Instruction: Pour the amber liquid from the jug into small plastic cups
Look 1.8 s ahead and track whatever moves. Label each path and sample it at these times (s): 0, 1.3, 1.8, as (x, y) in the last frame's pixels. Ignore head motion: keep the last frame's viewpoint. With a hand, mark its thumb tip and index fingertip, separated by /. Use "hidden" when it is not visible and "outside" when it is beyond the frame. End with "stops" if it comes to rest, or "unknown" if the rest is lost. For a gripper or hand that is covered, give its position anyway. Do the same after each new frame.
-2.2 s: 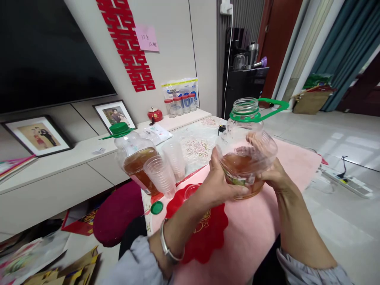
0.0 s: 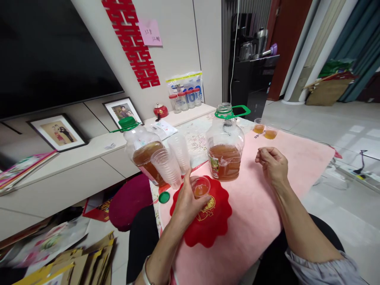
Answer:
small clear plastic cup: (201, 188) (221, 201) (224, 199)
left hand: (210, 196)/(190, 170) (230, 210)/(209, 174) (238, 213)/(208, 174)
right hand: (260, 148)/(260, 151) (228, 190)/(237, 196) (230, 188)/(240, 193)

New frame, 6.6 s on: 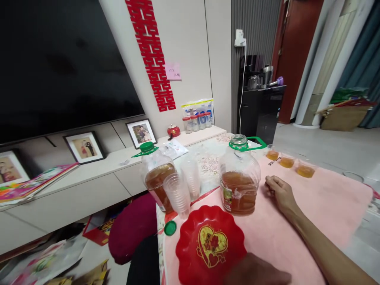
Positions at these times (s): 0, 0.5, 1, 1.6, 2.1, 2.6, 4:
small clear plastic cup: hidden hidden hidden (176, 167) (207, 199) (207, 229) (205, 232)
right hand: (265, 176)/(268, 186) (264, 177)/(268, 189) (262, 178)/(267, 189) (262, 179)/(267, 190) (262, 179)/(264, 186) (262, 179)/(263, 184) (245, 200)/(240, 166)

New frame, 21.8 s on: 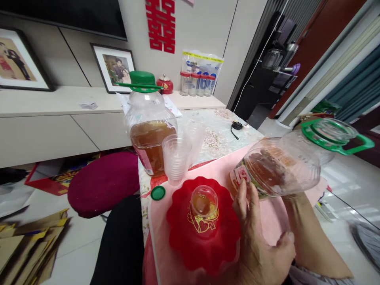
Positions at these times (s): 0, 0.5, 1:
open clear jug with green handle: (282, 165) (270, 163) (265, 163)
left hand: (275, 239)/(249, 182) (265, 225)/(248, 185) (257, 226)/(252, 191)

